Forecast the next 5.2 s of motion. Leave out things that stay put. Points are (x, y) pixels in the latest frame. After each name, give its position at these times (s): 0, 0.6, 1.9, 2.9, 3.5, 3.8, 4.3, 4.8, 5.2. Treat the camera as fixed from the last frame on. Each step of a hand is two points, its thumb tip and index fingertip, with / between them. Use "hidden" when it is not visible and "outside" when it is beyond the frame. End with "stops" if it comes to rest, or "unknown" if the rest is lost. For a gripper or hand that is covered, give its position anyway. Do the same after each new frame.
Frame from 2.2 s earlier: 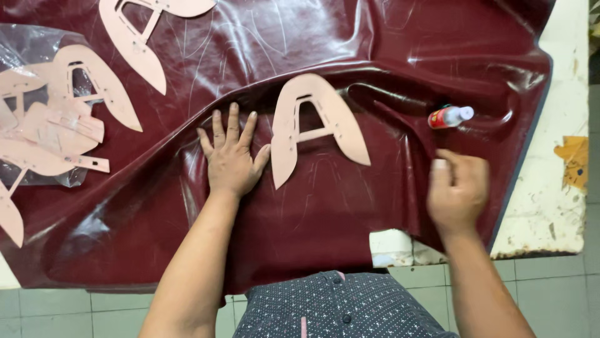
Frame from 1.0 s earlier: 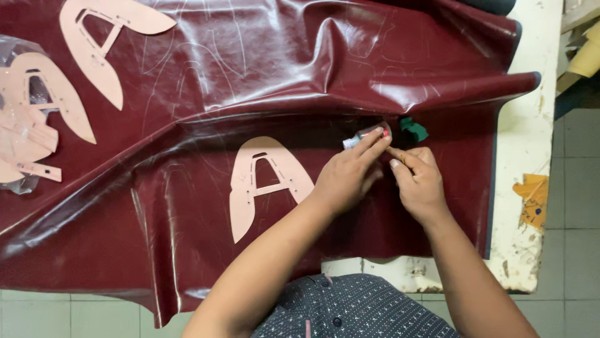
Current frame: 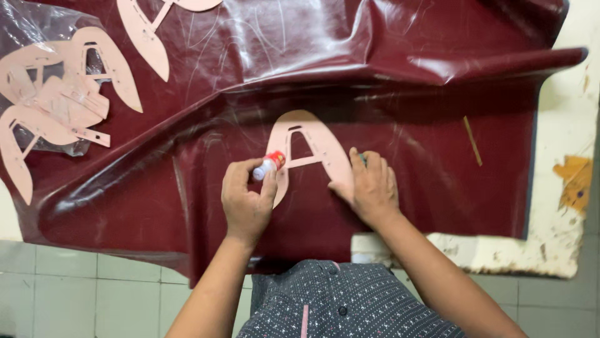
pink A-shaped shoe pattern template: (305, 156) (407, 178) stops
small white bottle with red label: (269, 166) (265, 176) (297, 198) (252, 183) stops
small green cloth scrap: (363, 159) (452, 201) (318, 212) (299, 136) (275, 199) (285, 171) (273, 201) (267, 237) (287, 211)
left hand: (274, 172)/(262, 164) (271, 185)/(264, 166) (297, 217)/(305, 193) (262, 189)/(248, 168) stops
right hand: (340, 180)/(353, 154) (440, 193)/(457, 184) (324, 196)/(317, 187) (301, 139)/(301, 138) (288, 199)/(277, 198) (296, 176)/(287, 172) (282, 209)/(276, 203) (278, 236)/(271, 232) (291, 217)/(289, 216)

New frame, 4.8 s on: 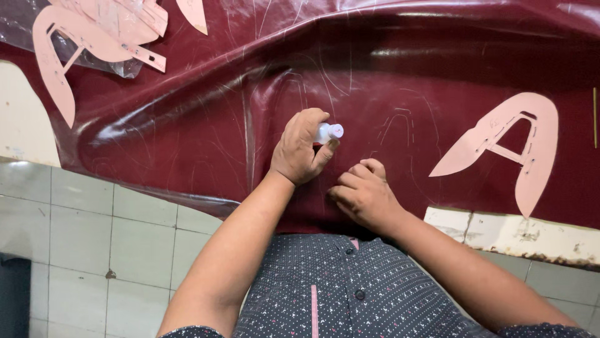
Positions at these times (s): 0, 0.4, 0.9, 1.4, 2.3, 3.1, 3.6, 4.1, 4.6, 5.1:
small white bottle with red label: (325, 132) (326, 133) (328, 133) (328, 133) (328, 132) (333, 133) (362, 127) (338, 130) stops
small green cloth scrap: (331, 195) (360, 170) (356, 177) (394, 113) (382, 138) (357, 134) (372, 145) (409, 116) (402, 137) (411, 189)
left hand: (337, 140)/(325, 114) (338, 140)/(326, 115) (339, 140)/(327, 115) (339, 139)/(327, 115) (339, 139)/(328, 116) (335, 147)/(333, 115) (361, 143)/(370, 120) (345, 137)/(339, 112) stops
right hand: (339, 196)/(334, 191) (358, 177)/(359, 176) (364, 182)/(359, 175) (396, 122)/(394, 117) (392, 129)/(398, 137) (361, 142)/(358, 133) (379, 139)/(368, 132) (413, 125)/(414, 122) (406, 143)/(406, 139) (417, 192)/(413, 186)

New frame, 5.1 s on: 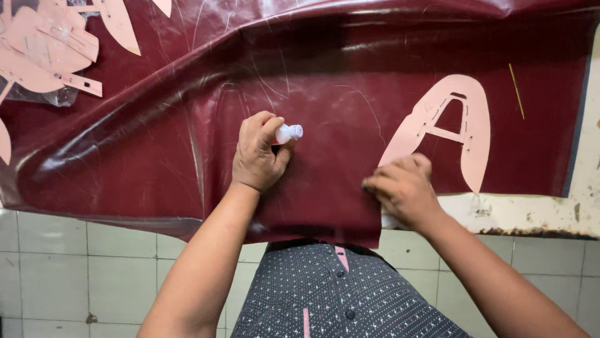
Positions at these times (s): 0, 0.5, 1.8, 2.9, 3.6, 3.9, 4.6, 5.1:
small white bottle with red label: (285, 134) (286, 133) (288, 134) (287, 135) (286, 136) (287, 134) (257, 114) (270, 116)
small green cloth scrap: (366, 186) (390, 190) (392, 180) (371, 116) (354, 77) (356, 79) (376, 132) (541, 73)
left hand: (292, 140)/(281, 118) (292, 138)/(282, 118) (293, 139)/(284, 117) (291, 148)/(287, 121) (289, 151)/(285, 121) (290, 148)/(284, 120) (273, 123)/(257, 103) (287, 123)/(266, 96)
right hand: (372, 188)/(367, 182) (389, 193)/(390, 189) (395, 186)/(395, 180) (374, 118)/(376, 115) (351, 79)/(352, 79) (358, 81)/(357, 79) (386, 143)/(384, 135) (498, 103)/(514, 91)

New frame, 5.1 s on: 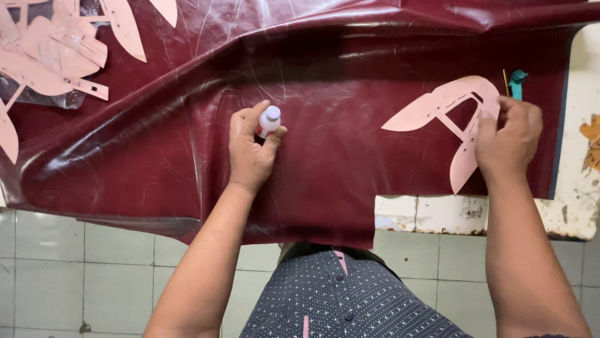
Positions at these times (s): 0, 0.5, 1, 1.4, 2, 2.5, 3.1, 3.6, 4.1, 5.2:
pink A-shaped shoe pattern template: (455, 123) (455, 123) (455, 123) (455, 123) (455, 123) (455, 123) (456, 114) (338, 144) (338, 148) (337, 138)
small white bottle with red label: (268, 122) (229, 113) (230, 119) (230, 119) (213, 119) (437, 195) (587, 160) (578, 159) stops
thin gold marking pen refill: (506, 86) (506, 86) (516, 119) (510, 120) (443, 266) hidden hidden hidden hidden (406, 168)
left hand: (284, 129)/(265, 104) (246, 118)/(211, 97) (249, 134)/(203, 113) (315, 151)/(303, 136) (231, 108)/(205, 103) (450, 211)/(447, 162) (400, 119)/(396, 94) (290, 181)/(287, 175) (281, 171)/(289, 154) (287, 165)/(292, 142)
right hand: (486, 112)/(501, 100) (517, 88)/(530, 71) (513, 76)/(551, 40) (552, 88)/(558, 70) (450, 238)/(442, 229) (425, 223)/(445, 190) (563, 150)/outside (431, 247)/(416, 235) (376, 181)/(383, 159) (396, 167)/(394, 150)

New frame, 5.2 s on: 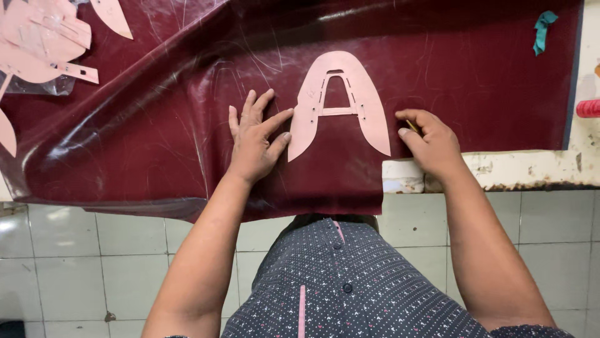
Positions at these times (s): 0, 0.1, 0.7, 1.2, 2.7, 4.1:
thin gold marking pen refill: (412, 127) (411, 128) (406, 134) (404, 133) stops
left hand: (289, 139)/(291, 114) (289, 138)/(293, 114) (283, 130)/(294, 114) (282, 129)/(295, 115) (292, 140)/(278, 112) (291, 140)/(293, 119)
right hand: (401, 131)/(398, 114) (399, 135)/(398, 118) (391, 143)/(389, 119) stops

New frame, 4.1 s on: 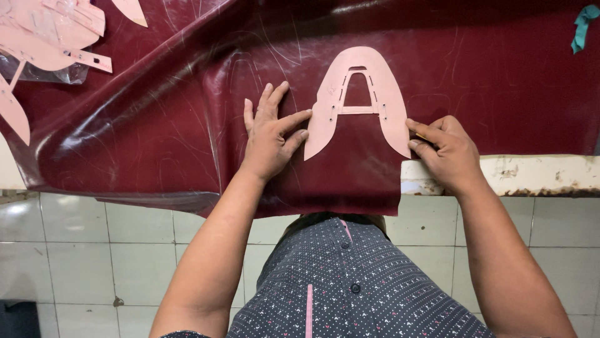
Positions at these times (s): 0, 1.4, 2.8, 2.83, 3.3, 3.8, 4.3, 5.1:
thin gold marking pen refill: (421, 136) (420, 138) (426, 138) (425, 138) (422, 139) (438, 140) (360, 105) (310, 128)
left hand: (306, 137)/(309, 115) (306, 133)/(311, 114) (387, 162)/(386, 120) (387, 161)/(386, 121) (387, 162)/(388, 126) (386, 164)/(389, 125) (389, 163)/(386, 123) (382, 152)/(389, 120)
right hand: (411, 145)/(408, 123) (411, 143)/(407, 123) (416, 144)/(412, 121) (416, 144)/(413, 121) (417, 145)/(413, 124) (426, 143)/(419, 123) (360, 119)/(368, 96) (311, 143)/(304, 127)

